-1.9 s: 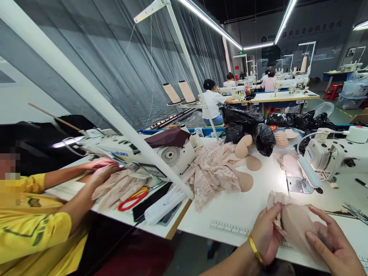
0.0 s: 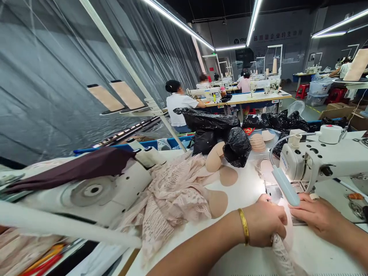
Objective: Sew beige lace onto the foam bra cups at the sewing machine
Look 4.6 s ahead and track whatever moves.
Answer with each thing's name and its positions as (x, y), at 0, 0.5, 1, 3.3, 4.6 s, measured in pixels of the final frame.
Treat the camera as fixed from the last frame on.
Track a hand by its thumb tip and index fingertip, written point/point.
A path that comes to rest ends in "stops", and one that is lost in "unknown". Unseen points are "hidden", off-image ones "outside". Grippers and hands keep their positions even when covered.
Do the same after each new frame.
lace-covered beige bra cup: (285, 234) (286, 231) (285, 227) (290, 211) (284, 206)
left hand: (275, 241)/(277, 243) (274, 232)/(276, 235) (274, 226)/(275, 230) unknown
right hand: (301, 211)/(287, 216) (302, 206)/(287, 206) (302, 205)/(289, 203) (304, 201)/(292, 195) (303, 204)/(288, 200)

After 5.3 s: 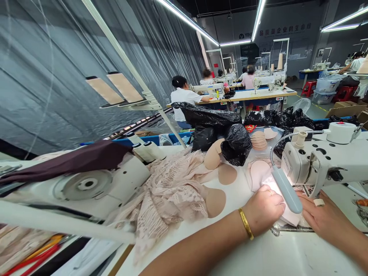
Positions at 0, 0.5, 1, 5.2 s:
lace-covered beige bra cup: (286, 207) (286, 206) (288, 208) (183, 267)
left hand: (281, 208)/(282, 210) (282, 206)/(279, 211) (281, 207)/(281, 210) (226, 193)/(224, 190)
right hand: (307, 206)/(290, 202) (306, 202)/(303, 206) (307, 202)/(301, 202) (341, 236)/(336, 233)

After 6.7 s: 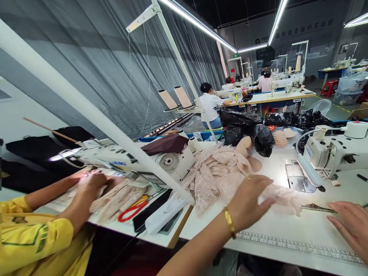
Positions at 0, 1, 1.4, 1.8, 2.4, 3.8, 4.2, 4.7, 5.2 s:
beige lace piece: (282, 198) (288, 213) (290, 217) (295, 210) (301, 211) (281, 183) (281, 182) (280, 183) (283, 180)
beige foam cup pad: (255, 164) (255, 164) (255, 164) (256, 163) (283, 191) hidden hidden hidden hidden
dark metal thread snips: (319, 208) (364, 211) stops
left hand: (273, 200)/(273, 181) (283, 194)/(282, 196) (284, 202)/(280, 210) (266, 173)/(263, 167) (273, 184)/(267, 185) (294, 198)/(293, 200) (295, 198)/(295, 199) (299, 197)/(296, 200) (298, 194)/(299, 194)
right hand: (331, 223)/(327, 208) (302, 221)/(298, 199) (312, 202)/(309, 216) (307, 189)/(309, 206) (313, 191)/(304, 194) (317, 197)/(303, 197) (319, 200)/(305, 200) (319, 199)/(307, 201) (317, 196)/(311, 200)

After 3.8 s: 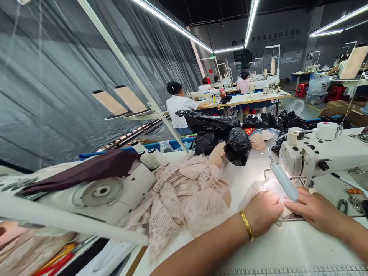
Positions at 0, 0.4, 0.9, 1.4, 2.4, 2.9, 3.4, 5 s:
beige lace piece: (262, 195) (261, 194) (260, 195) (264, 190) (268, 189) (259, 218) (285, 264) (293, 244)
beige foam cup pad: hidden hidden hidden hidden (281, 197) (263, 227) outside (289, 228)
left hand: (276, 210)/(275, 214) (276, 211)/(277, 212) (280, 210)/(278, 213) (279, 205)/(281, 204) unknown
right hand: (298, 206)/(284, 209) (301, 209)/(287, 212) (300, 208)/(289, 211) (299, 205)/(293, 209) (299, 202)/(295, 208) (282, 227)/(278, 215) (302, 225)/(284, 206) (298, 223)/(292, 226)

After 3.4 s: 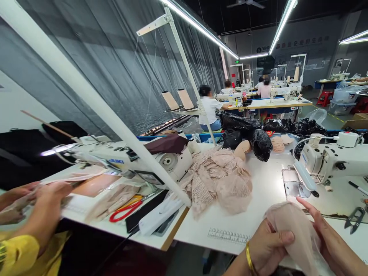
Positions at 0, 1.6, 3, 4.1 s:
beige lace piece: (296, 234) (303, 226) (312, 221) (304, 206)
beige foam cup pad: (294, 228) (301, 211) (303, 207) (298, 195)
left hand: (297, 241)/(301, 218) (292, 236)/(298, 243) (291, 212)/(299, 215) (285, 196)/(294, 196)
right hand: (313, 211)/(298, 198) (309, 213)/(303, 215) (317, 200)/(308, 204) (322, 197)/(319, 202)

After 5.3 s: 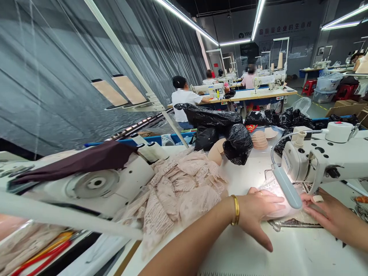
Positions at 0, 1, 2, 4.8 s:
beige lace piece: (282, 203) (285, 206) (285, 205) (267, 179)
beige foam cup pad: (284, 202) (281, 200) (280, 198) (274, 179)
left hand: (275, 252)/(288, 212) (275, 208)/(281, 208) (275, 205)/(282, 205) outside
right hand: (307, 209)/(300, 202) (302, 207)/(291, 199) (306, 200)/(300, 194) (289, 238)/(281, 227)

